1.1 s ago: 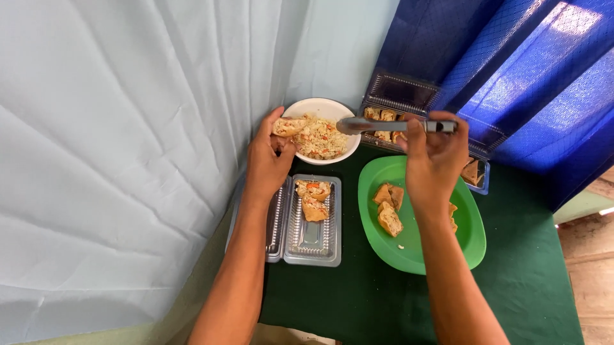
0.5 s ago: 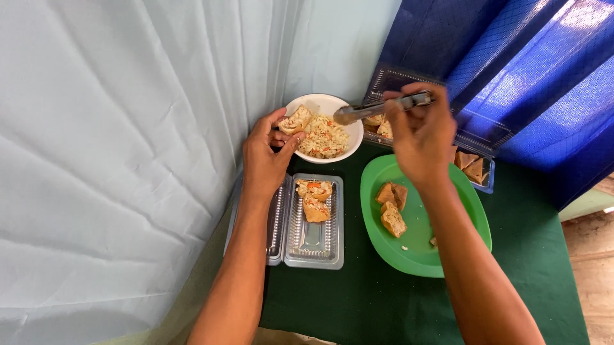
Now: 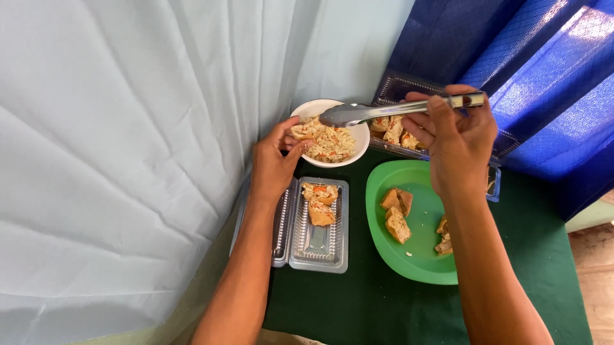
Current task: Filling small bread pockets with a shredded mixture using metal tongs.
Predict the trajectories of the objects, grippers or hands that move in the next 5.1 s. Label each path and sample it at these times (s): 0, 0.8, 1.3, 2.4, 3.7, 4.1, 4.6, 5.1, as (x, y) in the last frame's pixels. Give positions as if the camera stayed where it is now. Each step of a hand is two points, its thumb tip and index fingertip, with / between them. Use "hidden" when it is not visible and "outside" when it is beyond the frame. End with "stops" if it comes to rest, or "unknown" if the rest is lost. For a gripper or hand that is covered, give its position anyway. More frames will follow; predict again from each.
metal tongs: (398, 108) (365, 127) (401, 104) (389, 116) (358, 128) (372, 104) (401, 125) (392, 134)
small stuffed bread pocket: (304, 130) (297, 120) (307, 130) (310, 134) (297, 124) (297, 123) (299, 126) (300, 128)
left hand: (314, 144)/(300, 120) (305, 131)/(281, 103) (312, 146)/(296, 109) (316, 150)/(305, 112) (298, 131)/(276, 104) (299, 133)/(278, 103) (302, 134)/(281, 107) (304, 137)/(283, 107)
right hand: (440, 99)/(451, 88) (375, 123)/(391, 110) (429, 107)/(453, 87) (405, 121)/(427, 95) (375, 114)/(384, 110) (380, 103)/(396, 89) (414, 121)/(430, 117) (411, 136)/(426, 131)

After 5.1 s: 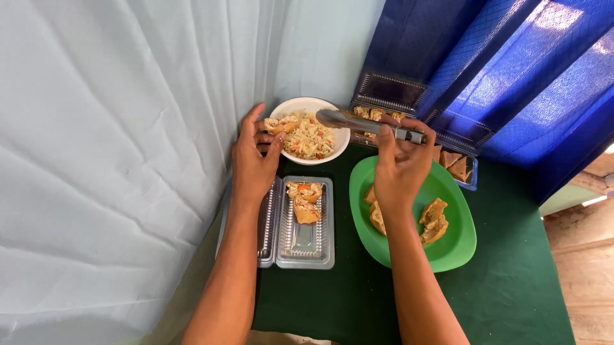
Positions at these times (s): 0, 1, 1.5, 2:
metal tongs: (369, 127) (372, 131) (384, 125) (362, 137)
small stuffed bread pocket: (280, 126) (286, 126) (286, 130) (288, 137)
left hand: (284, 134)/(262, 106) (289, 138)/(275, 114) (287, 141)/(276, 114) (290, 147)/(276, 113)
right hand: (387, 127)/(402, 121) (380, 133)/(392, 128) (410, 130)/(423, 124) (396, 137)/(408, 127)

